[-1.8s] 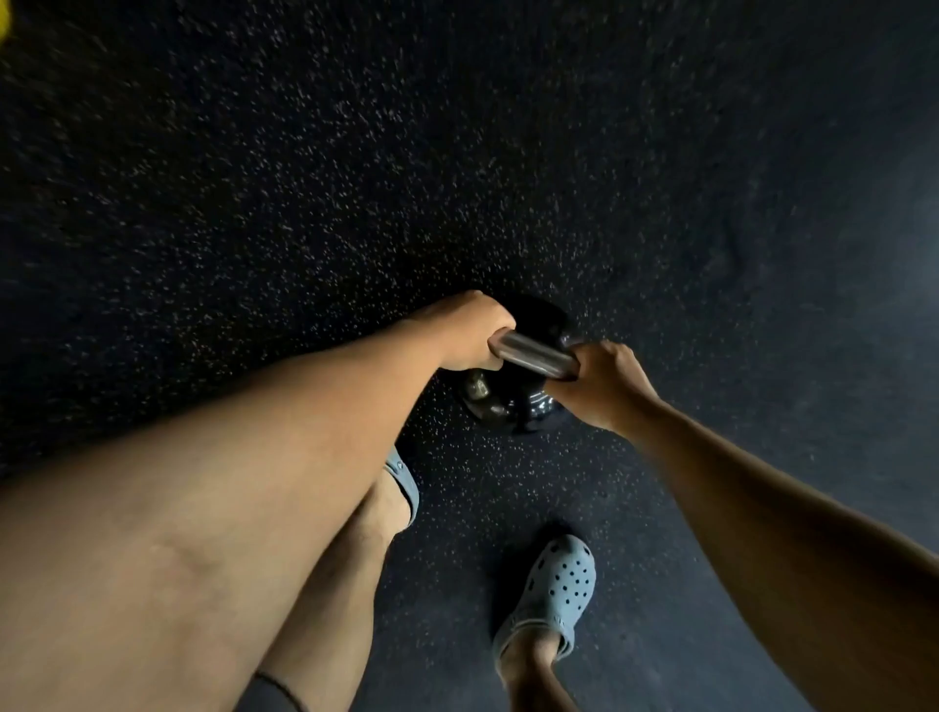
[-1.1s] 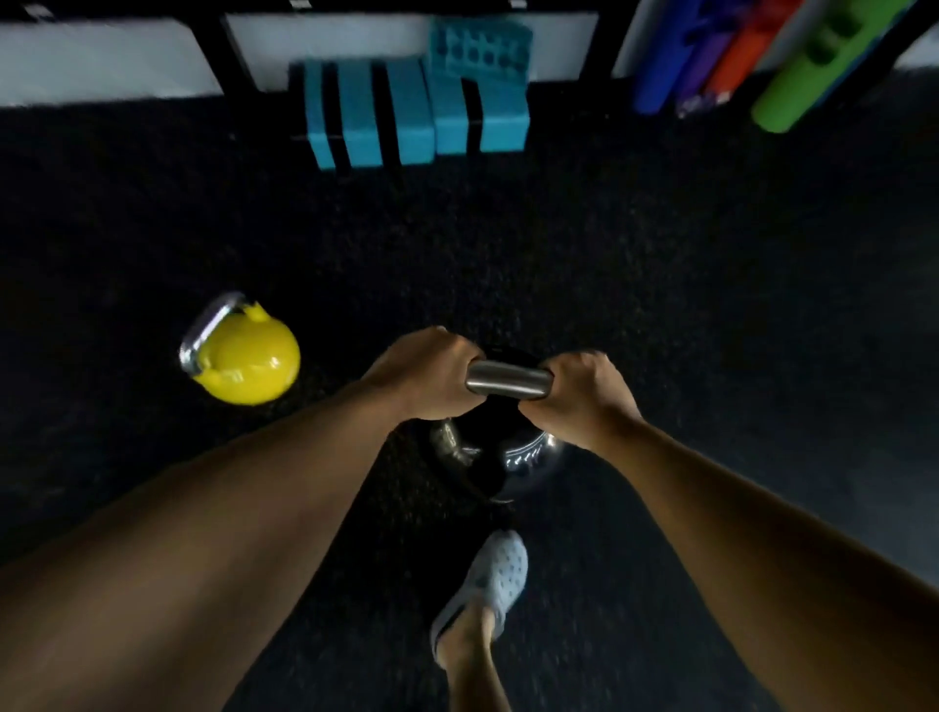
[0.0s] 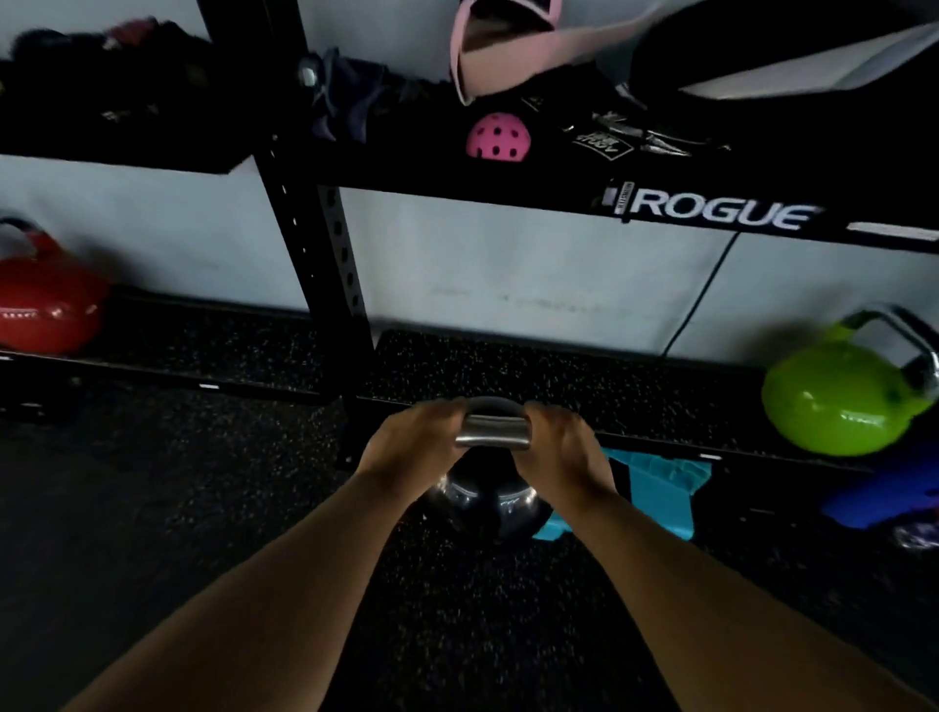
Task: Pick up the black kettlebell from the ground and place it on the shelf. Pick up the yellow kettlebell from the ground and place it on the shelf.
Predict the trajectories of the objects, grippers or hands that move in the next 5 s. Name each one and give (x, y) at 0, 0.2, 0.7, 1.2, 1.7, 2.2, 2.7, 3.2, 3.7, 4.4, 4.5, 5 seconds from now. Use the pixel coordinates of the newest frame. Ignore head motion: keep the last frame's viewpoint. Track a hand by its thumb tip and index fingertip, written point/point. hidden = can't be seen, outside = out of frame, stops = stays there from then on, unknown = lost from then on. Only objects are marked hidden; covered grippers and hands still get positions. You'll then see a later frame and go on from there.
black kettlebell: (489, 477) (478, 412) (463, 362) (463, 361) (457, 354) stops
yellow kettlebell: outside outside outside outside outside outside outside outside outside (190, 570) (204, 513) (255, 350)
left hand: (465, 429)/(475, 400) (458, 376)/(459, 354) (450, 310)/(447, 294) (453, 311)/(445, 301) (409, 338)/(405, 294) (137, 621)/(141, 597) outside outside outside (72, 532)/(60, 532) (91, 478)/(82, 476) (167, 304)/(171, 300)
right hand: (525, 428)/(516, 420) (510, 373)/(506, 365) (488, 316)/(492, 309) (490, 313)/(495, 308) (436, 304)/(427, 272) (201, 513)/(189, 501) outside outside outside (122, 523)/(140, 509) (135, 473)/(154, 461) (197, 305)/(212, 302)

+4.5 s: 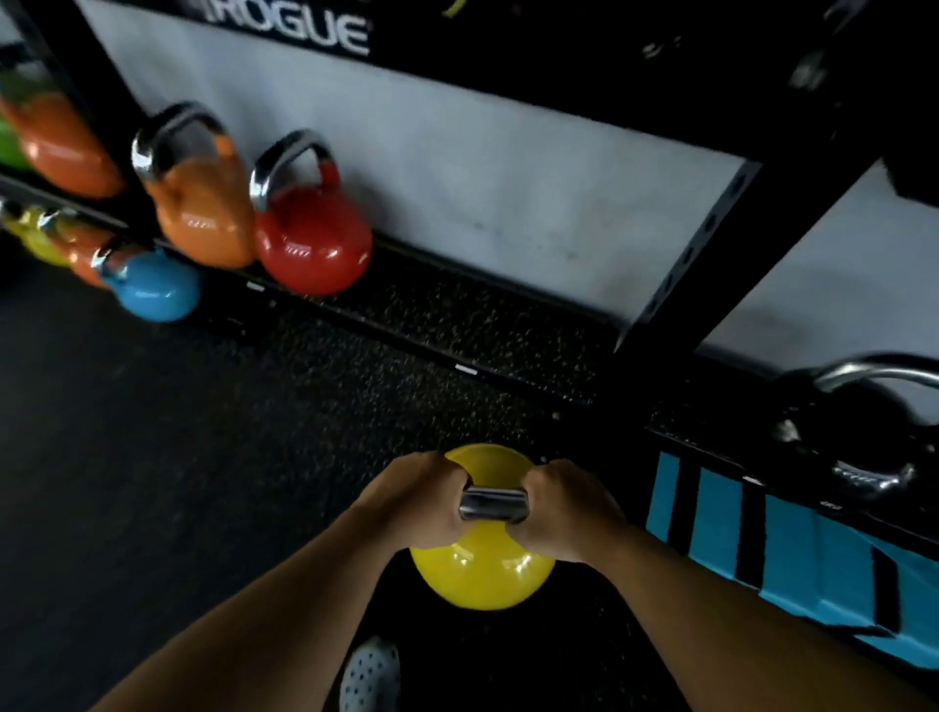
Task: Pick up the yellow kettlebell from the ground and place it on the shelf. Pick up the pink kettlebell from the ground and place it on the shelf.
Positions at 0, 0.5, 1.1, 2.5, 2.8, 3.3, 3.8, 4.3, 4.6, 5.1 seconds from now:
yellow kettlebell: (483, 529) (533, 335) (544, 322) hidden hidden hidden hidden hidden (546, 308) (546, 308)
pink kettlebell: outside outside outside outside outside outside outside outside (253, 505) (393, 315)
left hand: (467, 515)/(447, 504) (520, 298)/(515, 291) (539, 253)/(537, 244) outside outside outside outside outside (149, 503)/(137, 502) (345, 255)/(334, 257)
right hand: (513, 520)/(539, 513) (559, 309)/(567, 305) (577, 265)/(589, 253) outside outside outside outside outside (209, 480)/(227, 479) (384, 258)/(394, 258)

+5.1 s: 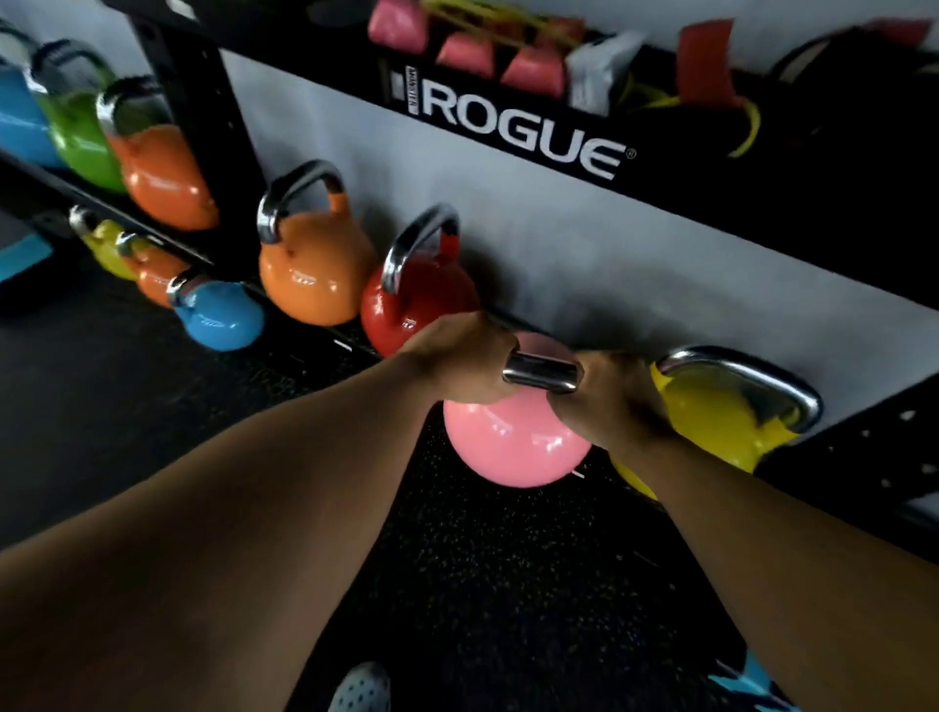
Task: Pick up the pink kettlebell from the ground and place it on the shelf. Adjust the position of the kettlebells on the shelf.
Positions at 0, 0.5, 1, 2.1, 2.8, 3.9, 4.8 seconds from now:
pink kettlebell: (518, 415) (531, 380) (533, 377) (503, 368) stops
left hand: (512, 373)/(494, 369) (534, 307)/(530, 298) (543, 289)/(545, 276) outside outside outside outside
right hand: (557, 382)/(559, 376) (575, 322)/(579, 312) (582, 310)/(588, 297) outside outside outside outside

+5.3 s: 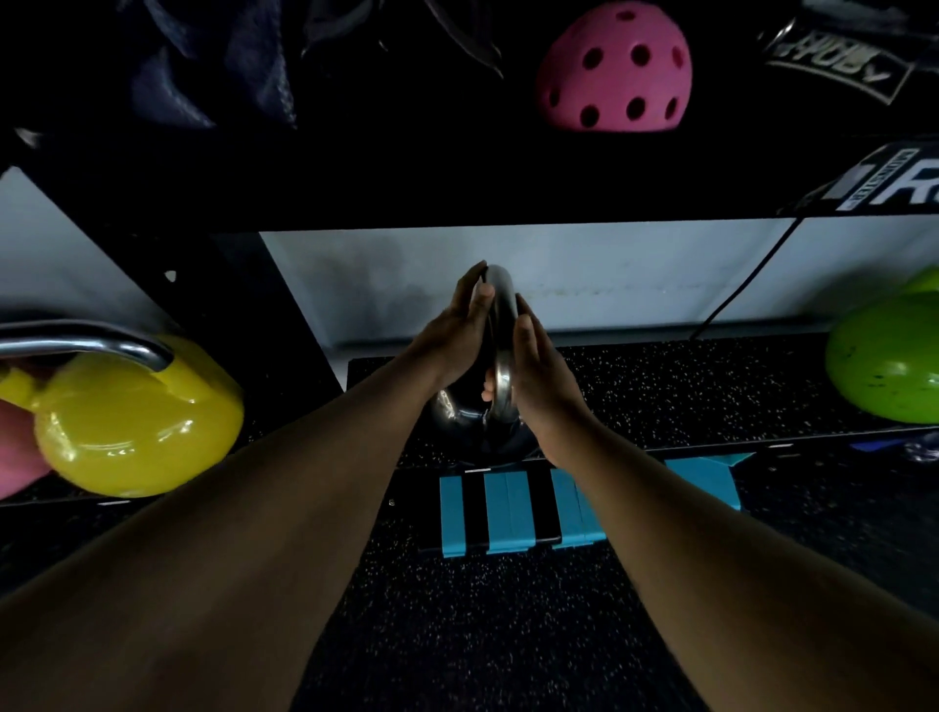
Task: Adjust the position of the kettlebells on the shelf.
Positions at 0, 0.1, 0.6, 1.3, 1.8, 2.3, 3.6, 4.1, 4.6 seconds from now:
black kettlebell: (484, 396) (483, 397) (466, 380) stops
left hand: (488, 285)/(483, 261) (490, 286)/(484, 261) (390, 381)/(406, 372) outside (9, 344)/(38, 321) (24, 304)/(32, 281) (46, 289)/(89, 285) (45, 296)/(87, 288) outside
right hand: (522, 318)/(512, 296) (517, 319)/(504, 302) (452, 387)/(466, 363) outside/(38, 354) (35, 341)/(88, 324) outside/(60, 350) (11, 349)/(61, 321) (3, 352)/(50, 317) outside

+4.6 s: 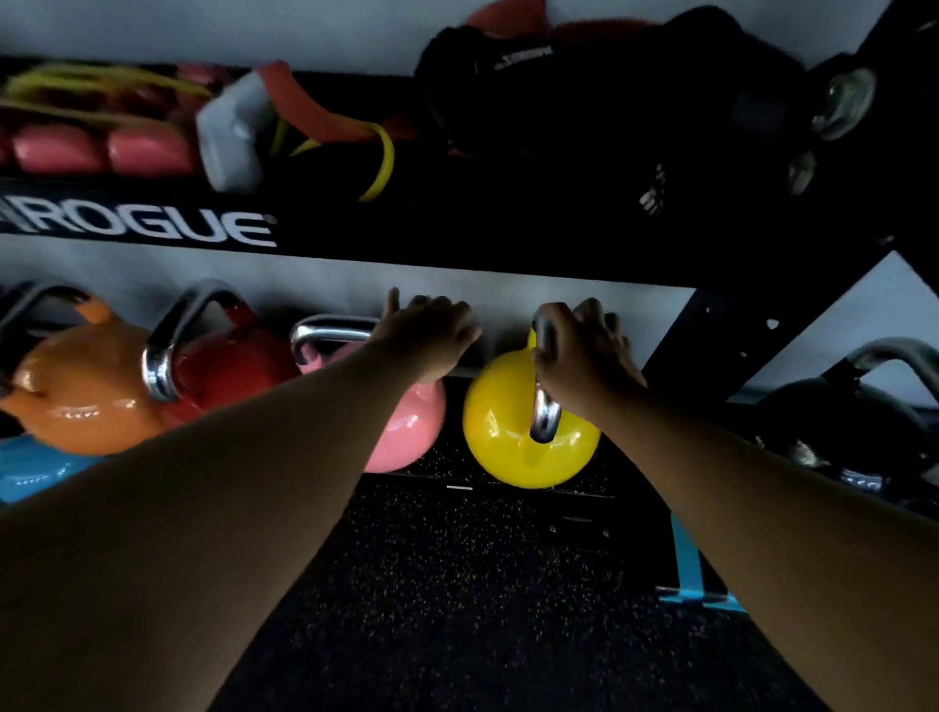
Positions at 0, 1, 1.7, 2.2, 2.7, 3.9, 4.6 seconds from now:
pink kettlebell: (396, 414) (386, 405) (369, 407) (363, 402) (355, 399) (351, 403) (346, 412)
left hand: (473, 327)/(464, 311) (363, 309)/(331, 284) (368, 293)/(379, 286) (367, 288)/(386, 288) (358, 289)/(376, 290) (361, 288)/(385, 292) (364, 358)/(381, 329)
right hand: (540, 347)/(547, 316) (369, 320)/(389, 340) (376, 335)/(384, 319) (370, 337)/(375, 320) (364, 332)/(369, 317) (371, 337)/(375, 322) (421, 391)/(426, 376)

